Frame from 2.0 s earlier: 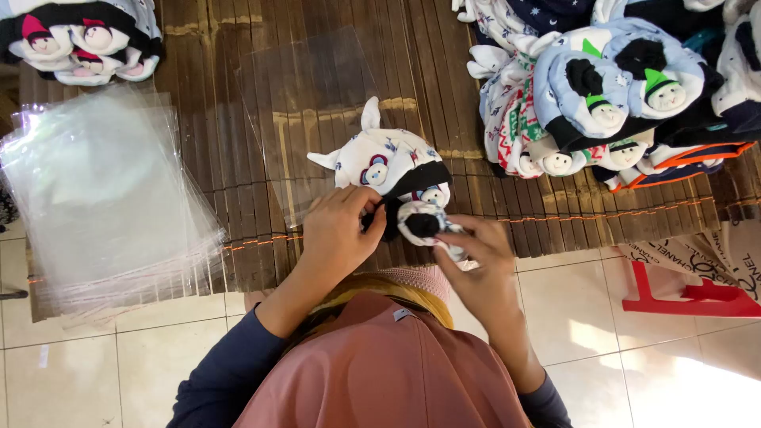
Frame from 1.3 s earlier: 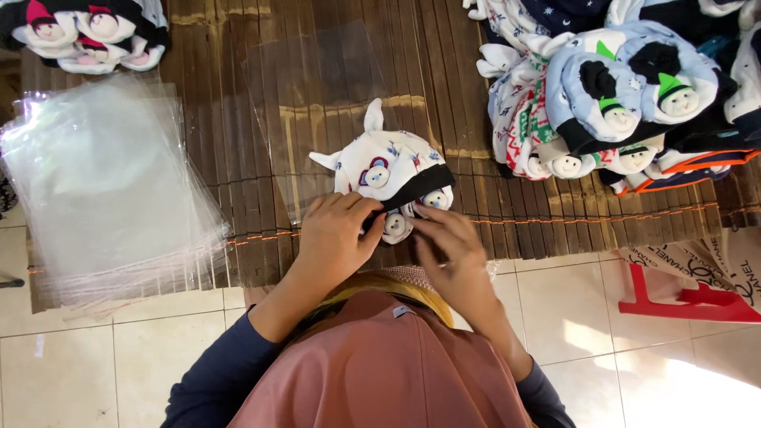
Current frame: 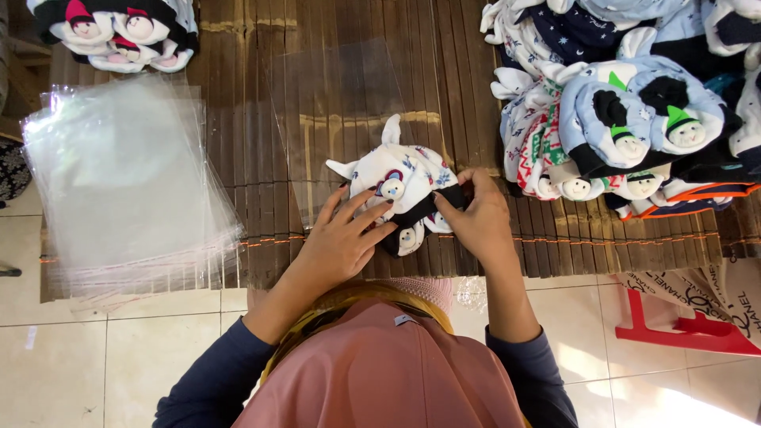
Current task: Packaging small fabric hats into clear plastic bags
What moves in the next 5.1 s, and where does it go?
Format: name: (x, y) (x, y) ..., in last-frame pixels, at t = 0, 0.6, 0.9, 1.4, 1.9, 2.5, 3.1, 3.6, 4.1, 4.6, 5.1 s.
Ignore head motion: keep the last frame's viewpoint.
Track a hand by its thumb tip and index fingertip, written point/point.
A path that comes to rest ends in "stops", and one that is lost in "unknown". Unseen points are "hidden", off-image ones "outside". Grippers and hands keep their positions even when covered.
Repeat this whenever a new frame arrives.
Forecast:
white patterned baby hat with black brim: (397, 183) (390, 197) (383, 195) (391, 193) (503, 172) (499, 175) (448, 158) (376, 147) stops
small white baby bootie: (409, 238) (405, 258) (406, 247) hidden hidden hidden hidden hidden hidden hidden hidden
clear plastic bag: (345, 128) (345, 128) (345, 128) (345, 128) (340, 137) (320, 132) stops
stack of clear plastic bags: (128, 184) (128, 184) (128, 184) (128, 184) (128, 184) (128, 184) (133, 208) (133, 206) (122, 207) (133, 198) (132, 207)
left hand: (373, 235)/(391, 224) (403, 221)/(399, 217) (362, 256)/(379, 232) (360, 229)/(363, 200) (350, 227)/(346, 204) (322, 209)/(308, 180) (218, 212)/(169, 181) (196, 233)/(171, 199) (182, 238)/(131, 216) (114, 265)/(70, 256) (99, 317)/(122, 273)
right hand: (438, 200)/(458, 186) (406, 230)/(407, 213) (381, 258)/(400, 212) (403, 235)/(410, 217) (508, 210)/(521, 200) (514, 212)/(522, 199) (463, 197)/(472, 174) (395, 177)/(396, 156) (395, 181)/(399, 160) (397, 175)/(402, 158) (391, 181)/(396, 159)

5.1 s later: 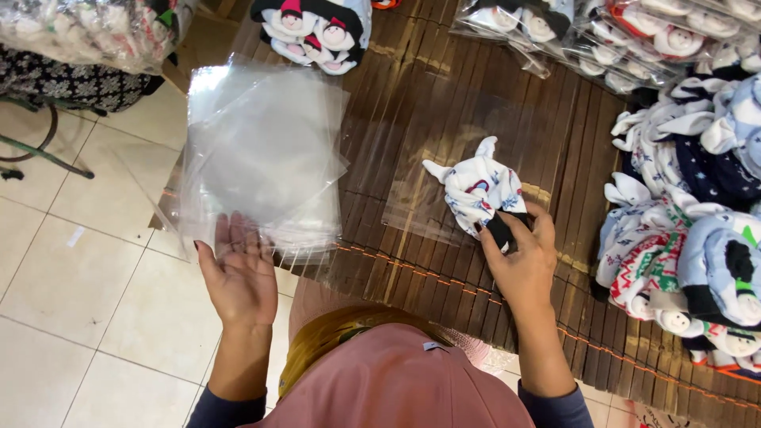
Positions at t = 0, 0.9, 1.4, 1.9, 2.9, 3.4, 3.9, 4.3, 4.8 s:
white patterned baby hat with black brim: (483, 196) (483, 195) (483, 195) (483, 195) (487, 199) (487, 198) (554, 221) (599, 258) (590, 271)
clear plastic bag: (452, 164) (452, 164) (452, 164) (452, 164) (452, 164) (452, 164) (471, 160) (478, 162) (489, 155)
stack of clear plastic bags: (262, 160) (257, 155) (243, 151) (253, 167) (288, 147) stops
light blue baby hat set with red gnome faces: (312, 21) outside outside (231, 109) (284, 125) stops
left hand: (193, 244)/(221, 212) (265, 235)/(295, 213) (295, 264)/(306, 234) (311, 242)/(306, 212) (442, 243)/(476, 224) (463, 237)/(479, 222) (427, 230)/(435, 197) (440, 221)/(445, 207) (453, 219)/(466, 197)
right hand: (484, 232)/(498, 215) (315, 47)/outside outside (263, 103)/(246, 89) (511, 224)/(540, 216) (474, 263)/(498, 217) (551, 260)/(564, 249) (583, 293)/(594, 286) (568, 318)/(578, 309)

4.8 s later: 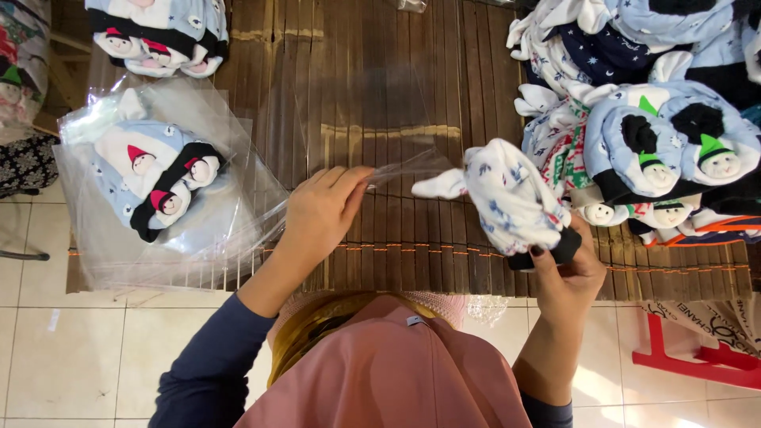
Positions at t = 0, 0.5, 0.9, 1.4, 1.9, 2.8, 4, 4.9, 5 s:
white patterned baby hat with black brim: (514, 202) (424, 237) (476, 225) (394, 224) (428, 253) (424, 239) (421, 236) (437, 197) (430, 195)
clear plastic bag: (366, 125) (358, 132) (354, 137) (361, 147) (351, 139) (367, 132) (360, 139) (364, 121) (357, 124)
left hand: (368, 198)/(369, 173) (373, 225)/(390, 170) (381, 221)/(386, 181) (392, 228)/(377, 215) (386, 208)/(384, 199) (397, 203)/(393, 195) (386, 212)/(397, 202) (390, 212)/(404, 195) (399, 217)/(413, 200)
right hand: (508, 256)/(515, 243) (454, 273)/(457, 259) (499, 254)/(501, 248) (427, 265)/(435, 247) (463, 288)/(461, 268) (451, 265)/(451, 245) (447, 264)/(444, 247) (451, 231)/(459, 216) (441, 229)/(448, 215)

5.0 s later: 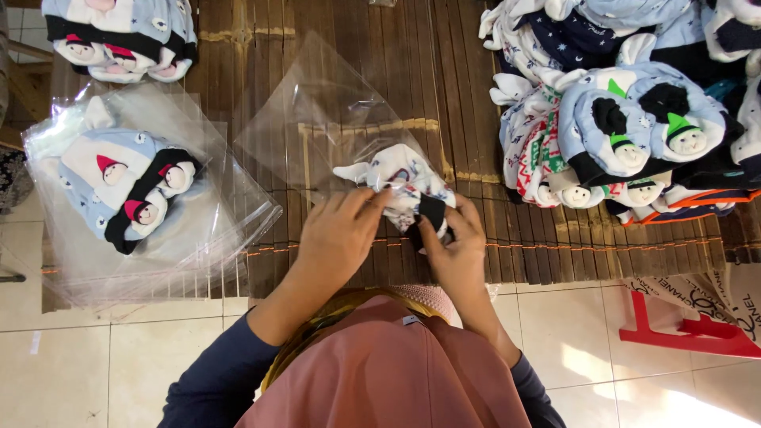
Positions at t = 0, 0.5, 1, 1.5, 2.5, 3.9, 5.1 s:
white patterned baby hat with black brim: (407, 188) (373, 179) (368, 187) (369, 187) (374, 186) (370, 159) (371, 160)
clear plastic bag: (327, 121) (359, 115) (357, 120) (354, 116) (335, 121) (356, 142) (351, 146)
left hand: (377, 213)/(390, 194) (390, 239)/(399, 210) (398, 244)/(413, 215) (394, 242)/(402, 219) (383, 250)/(388, 227) (392, 221)/(402, 211) (358, 227)/(372, 199)
right hand: (421, 222)/(426, 208) (395, 238)/(394, 212) (431, 215)/(418, 183) (397, 177)/(403, 146) (397, 228)/(411, 170) (392, 210)/(394, 184) (365, 244)/(370, 199)

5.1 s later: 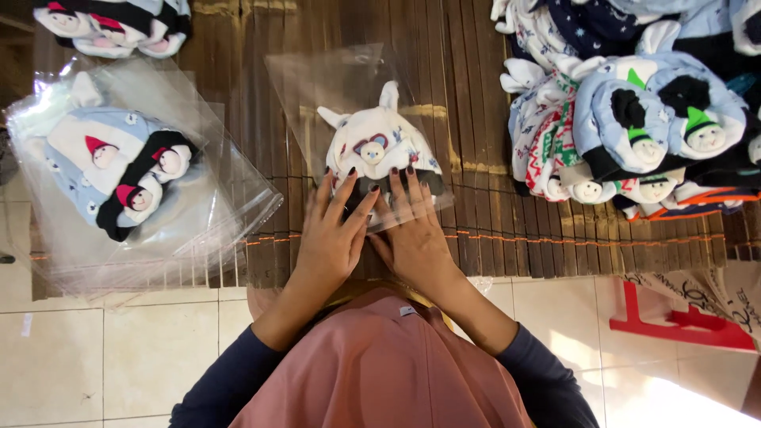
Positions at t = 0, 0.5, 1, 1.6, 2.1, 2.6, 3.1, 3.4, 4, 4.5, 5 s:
white patterned baby hat with black brim: (379, 149) (357, 134) (352, 111) (360, 140) (360, 139) (364, 141) (371, 135) (374, 131) (388, 143) (389, 152) (383, 140)
small white baby bootie: hidden (352, 198) (345, 170) (353, 192) (351, 190) (352, 187) (352, 174) (351, 168) (372, 189) (372, 196) (361, 177)
clear plastic bag: (359, 133) (344, 132) (351, 132) (357, 158) (357, 158) (368, 164) (371, 156) (375, 144) (388, 155) (389, 174) (383, 149)
left hand: (364, 217)/(380, 189) (361, 222)/(376, 190) (359, 221)/(375, 188) (315, 234)/(317, 216) (317, 222)/(316, 217) (304, 215)/(307, 210) (301, 201)/(307, 192) (300, 189)/(305, 184) (326, 228)/(311, 196) (330, 225)/(337, 212) (315, 200)/(325, 190)
right hand: (368, 235)/(376, 189) (368, 215)/(364, 175) (363, 187)/(353, 145) (472, 239)/(457, 223) (440, 183)/(439, 180) (450, 178)/(447, 175) (457, 172)/(452, 171) (460, 166)/(460, 172) (459, 162)/(471, 173) (460, 174)/(462, 177) (467, 186)/(460, 179)

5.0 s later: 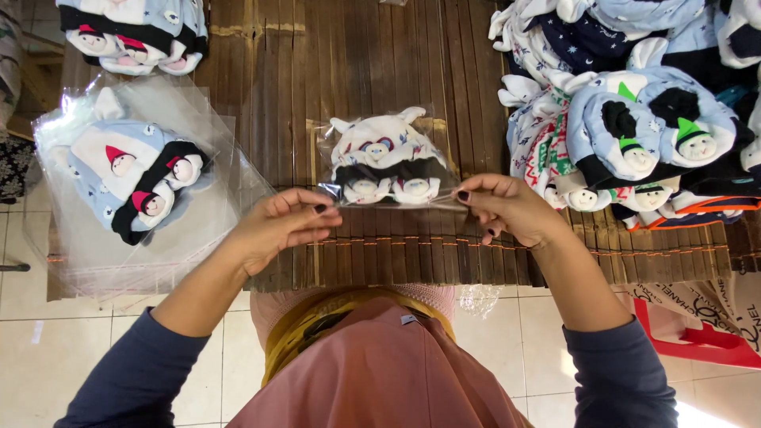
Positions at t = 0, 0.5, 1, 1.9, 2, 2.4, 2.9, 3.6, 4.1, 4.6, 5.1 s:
white patterned baby hat with black brim: (385, 153) (383, 165) (387, 171) (384, 169) (384, 169) (386, 160) (391, 154) (397, 153) (418, 167) (422, 179) (398, 89)
small white baby bootie: (365, 189) (364, 202) (366, 212) (360, 211) (361, 211) (364, 202) (374, 195) (375, 189) (401, 211) (415, 222) (397, 149)
clear plastic bag: (385, 162) (385, 170) (386, 175) (383, 176) (384, 177) (388, 169) (393, 169) (397, 160) (421, 170) (422, 184) (398, 93)
left hand: (320, 211)/(330, 201) (324, 217)/(329, 215) (325, 212)/(328, 201) (329, 220)/(317, 187) (324, 215)/(316, 187) (321, 212)/(324, 183) (331, 219)/(327, 185) (314, 202)/(307, 163) (346, 222)/(344, 195) (371, 231)/(375, 208) (347, 220)/(357, 194)
right hand: (469, 197)/(462, 190) (473, 201)/(471, 203) (440, 201)/(446, 181) (456, 228)/(454, 234) (459, 235)/(454, 226) (456, 207)/(453, 206) (468, 180)/(461, 177) (477, 184)/(469, 184) (485, 194)/(495, 190) (465, 184)/(480, 162) (447, 116)/(447, 68)

